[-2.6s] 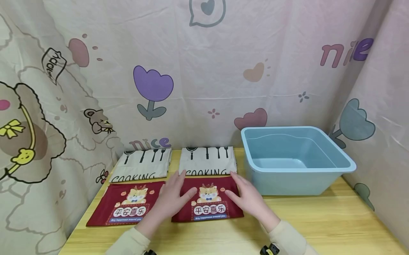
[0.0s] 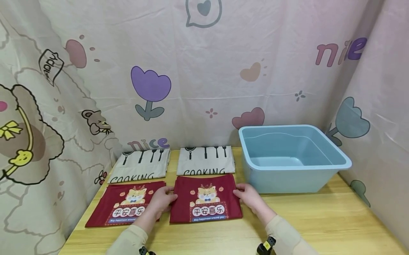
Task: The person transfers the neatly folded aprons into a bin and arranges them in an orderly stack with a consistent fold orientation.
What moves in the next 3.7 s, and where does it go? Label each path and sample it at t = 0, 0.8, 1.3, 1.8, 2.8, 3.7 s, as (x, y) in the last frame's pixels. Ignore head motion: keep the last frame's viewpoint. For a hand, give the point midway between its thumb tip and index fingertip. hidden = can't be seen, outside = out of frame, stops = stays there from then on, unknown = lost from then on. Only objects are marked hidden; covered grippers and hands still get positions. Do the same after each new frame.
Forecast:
folded red apron with cartoon dog print: (206, 199) (206, 198) (201, 190) (196, 184) (194, 170) (220, 158)
left hand: (171, 194) (169, 192) (161, 183) (154, 178) (150, 165) (173, 150)
right hand: (231, 191) (231, 190) (228, 183) (225, 175) (227, 160) (255, 147)

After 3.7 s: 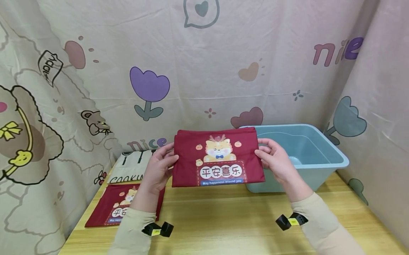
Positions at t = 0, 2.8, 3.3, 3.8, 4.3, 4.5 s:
folded red apron with cartoon dog print: (218, 157) (288, 143) (273, 163) stops
left hand: (172, 149) (246, 133) (247, 132) (247, 138) (247, 146) (243, 150)
right hand: (253, 147) (317, 131) (312, 129) (302, 135) (293, 141) (288, 143)

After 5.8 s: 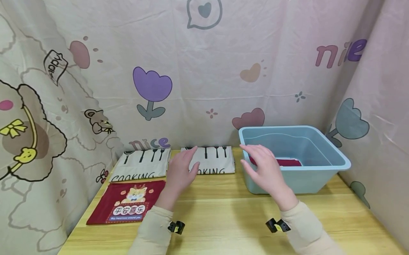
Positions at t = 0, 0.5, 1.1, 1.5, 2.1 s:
left hand: (193, 155) (172, 156) (155, 164) (140, 168) (118, 177)
right hand: (238, 155) (216, 167) (202, 181) (198, 185) (186, 194)

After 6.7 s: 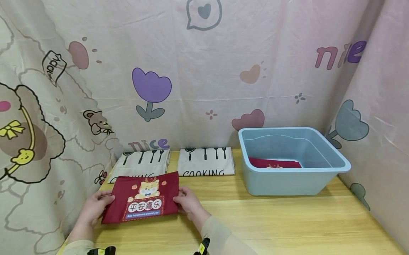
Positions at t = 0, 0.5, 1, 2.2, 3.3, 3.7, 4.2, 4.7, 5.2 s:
folded red apron with cartoon dog print: (144, 198) (147, 192) (154, 187) (174, 174) (194, 156) (205, 152) (227, 149) (246, 146) (265, 140)
left hand: (106, 196) (111, 191) (114, 185) (132, 171) (147, 154) (160, 151) (181, 147) (200, 144) (221, 138)
right hand: (168, 196) (173, 192) (181, 187) (204, 174) (226, 154) (239, 150) (260, 146) (280, 143) (299, 138)

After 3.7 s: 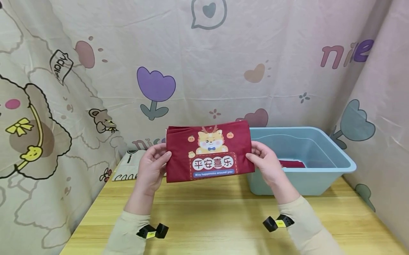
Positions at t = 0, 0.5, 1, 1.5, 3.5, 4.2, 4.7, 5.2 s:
folded red apron with cartoon dog print: (209, 151) (231, 148) (249, 145) (269, 139) (294, 143) (283, 163) stops
left hand: (164, 149) (185, 146) (204, 143) (225, 137) (255, 138) (256, 136) (251, 142) (245, 149)
right hand: (243, 150) (264, 145) (284, 143) (303, 138) (327, 140) (310, 138) (297, 141) (285, 145)

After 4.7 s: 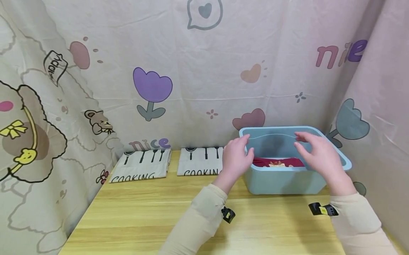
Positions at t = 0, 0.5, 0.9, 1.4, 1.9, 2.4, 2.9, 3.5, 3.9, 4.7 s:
left hand: (248, 142) (242, 148) (230, 154) (221, 159) (208, 162) (197, 165) (191, 165) (183, 162) (180, 158) (180, 158)
right hand: (293, 140) (281, 145) (268, 150) (249, 155) (237, 163) (227, 172) (221, 175) (222, 167) (223, 161) (222, 160)

